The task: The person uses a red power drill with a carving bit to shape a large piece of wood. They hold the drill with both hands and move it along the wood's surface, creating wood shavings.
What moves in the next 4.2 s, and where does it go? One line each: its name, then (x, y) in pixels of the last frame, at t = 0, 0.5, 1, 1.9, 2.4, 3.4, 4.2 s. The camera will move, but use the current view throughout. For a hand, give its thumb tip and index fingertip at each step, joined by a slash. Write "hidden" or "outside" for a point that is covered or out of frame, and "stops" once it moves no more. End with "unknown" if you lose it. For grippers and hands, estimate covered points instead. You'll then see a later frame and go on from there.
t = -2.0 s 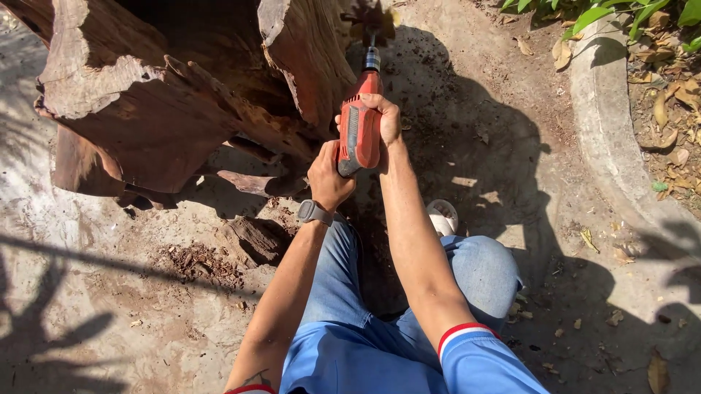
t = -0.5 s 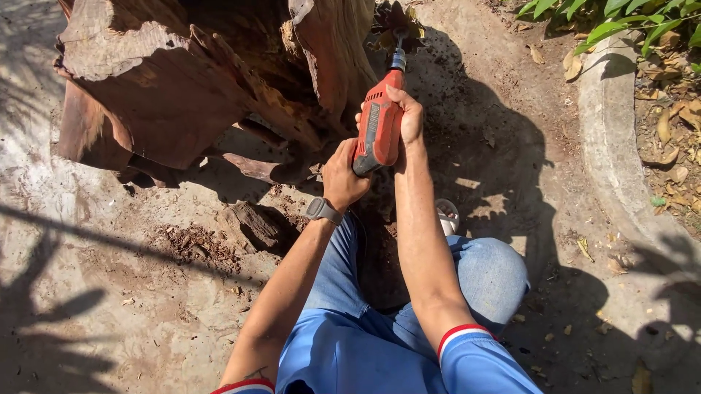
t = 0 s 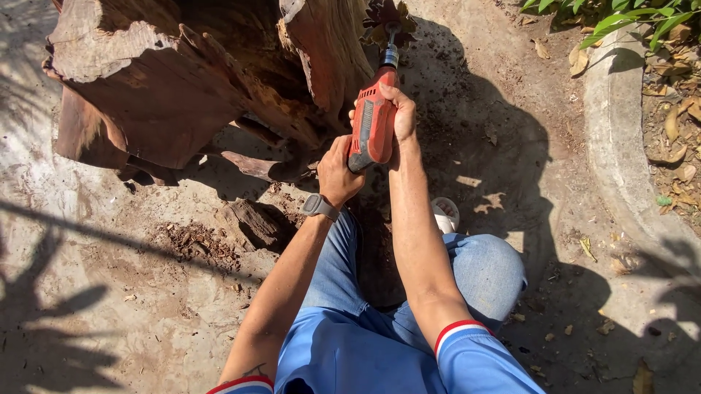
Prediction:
red power drill with sanding flap bit: (375, 114) (372, 113) (371, 114) (368, 114) (366, 114) (370, 113) (360, 112)
right hand: (375, 87)/(362, 92) (374, 83)/(364, 95) (369, 83)/(367, 97) (368, 83)/(369, 95) (364, 85)/(365, 87) (367, 83)/(362, 90) (355, 82)/(355, 80)

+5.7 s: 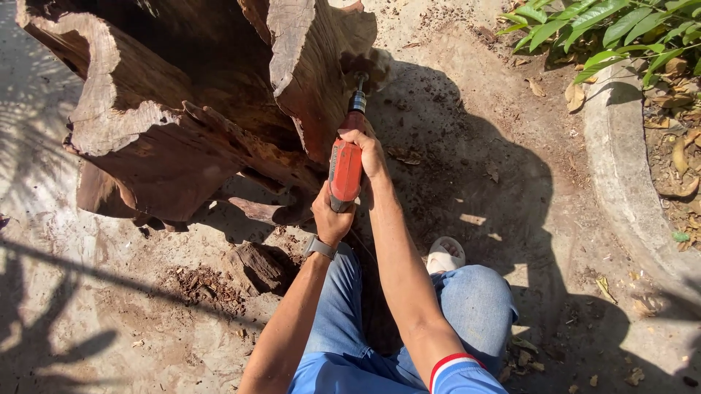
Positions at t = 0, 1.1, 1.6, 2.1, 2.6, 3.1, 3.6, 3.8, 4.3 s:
red power drill with sanding flap bit: (347, 160) (331, 168) (405, 172) (512, 267) (472, 290) (460, 206) (606, 243) (665, 204) hidden
left hand: (351, 200)/(345, 193) (342, 207)/(329, 190) (334, 247)/(316, 206) (181, 137)/(116, 91) (130, 137)/(107, 116) (148, 143)/(105, 114) (317, 120)/(327, 135) (518, 209)/(514, 227) unknown
right hand: (341, 135)/(343, 129) (320, 143)/(328, 140) (401, 141)/(403, 141) (545, 238)/(515, 235) (508, 263)/(461, 245) (482, 173)/(462, 165) (672, 187)/(572, 199) (688, 157)/(562, 163) outside

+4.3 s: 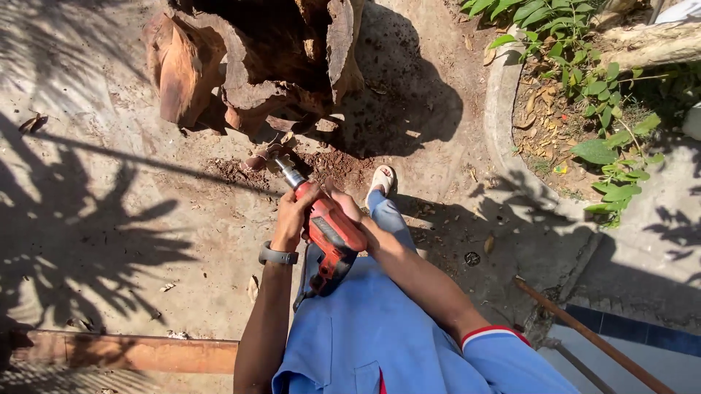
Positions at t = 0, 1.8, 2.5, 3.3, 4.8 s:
red power drill with sanding flap bit: (329, 223) (449, 150) (397, 129) (364, 91) (358, 92)
left hand: (318, 188)/(316, 192) (470, 120)/(450, 122) (418, 117)/(412, 107) (378, 79)/(372, 78) (369, 73)/(365, 76)
right hand: (326, 181)/(304, 196) (420, 188)/(428, 168) (379, 151)/(398, 135) (350, 114)/(370, 100) (344, 109)/(365, 98)

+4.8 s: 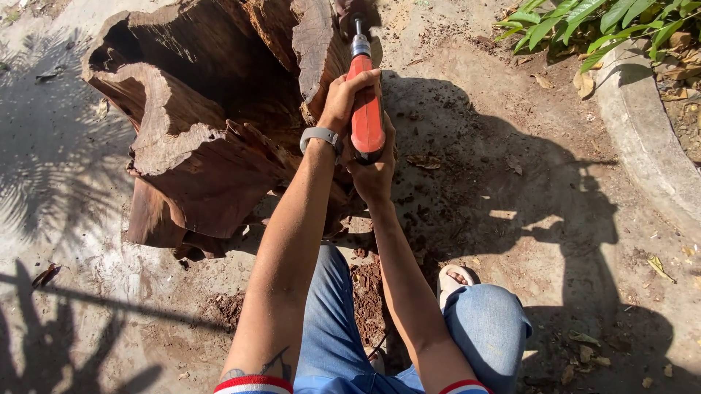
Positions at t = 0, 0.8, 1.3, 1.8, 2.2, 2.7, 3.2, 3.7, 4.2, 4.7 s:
red power drill with sanding flap bit: (366, 109) (368, 109) (394, 92) (416, 95) (402, 91) (373, 105) (367, 103) (367, 106) (364, 117) (359, 128)
left hand: (378, 71)/(374, 84) (379, 73)/(384, 75) (373, 239)/(399, 216) (354, 350)/(378, 389) (403, 104)/(386, 91) (380, 63)/(382, 75) (369, 58)/(374, 69) (373, 62)/(375, 74) (367, 76)/(372, 84) (363, 87)/(370, 97)
right hand: (346, 143)/(379, 112) (348, 155)/(375, 115) (364, 153)/(390, 122) (392, 151)/(410, 113) (381, 156)/(395, 124) (352, 143)/(385, 108) (351, 137)/(386, 99) (353, 150)/(383, 106) (352, 148)/(383, 114) (345, 166)/(381, 128)

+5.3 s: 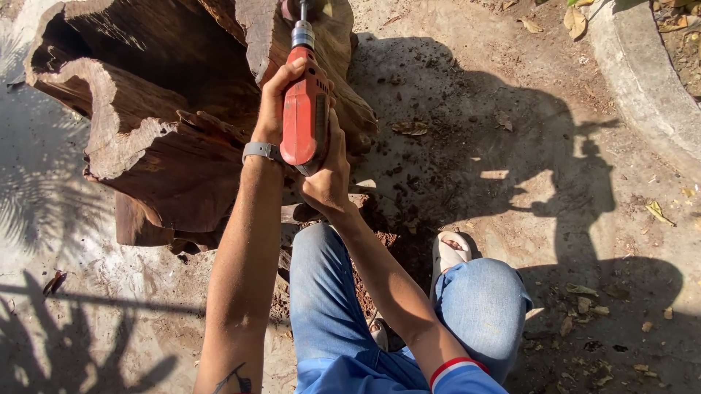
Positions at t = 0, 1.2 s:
red power drill with sanding flap bit: (306, 112) (302, 130)
left hand: (301, 61)/(317, 75) (317, 69)/(318, 86)
right hand: (306, 154)/(333, 110) (305, 175)/(330, 125)

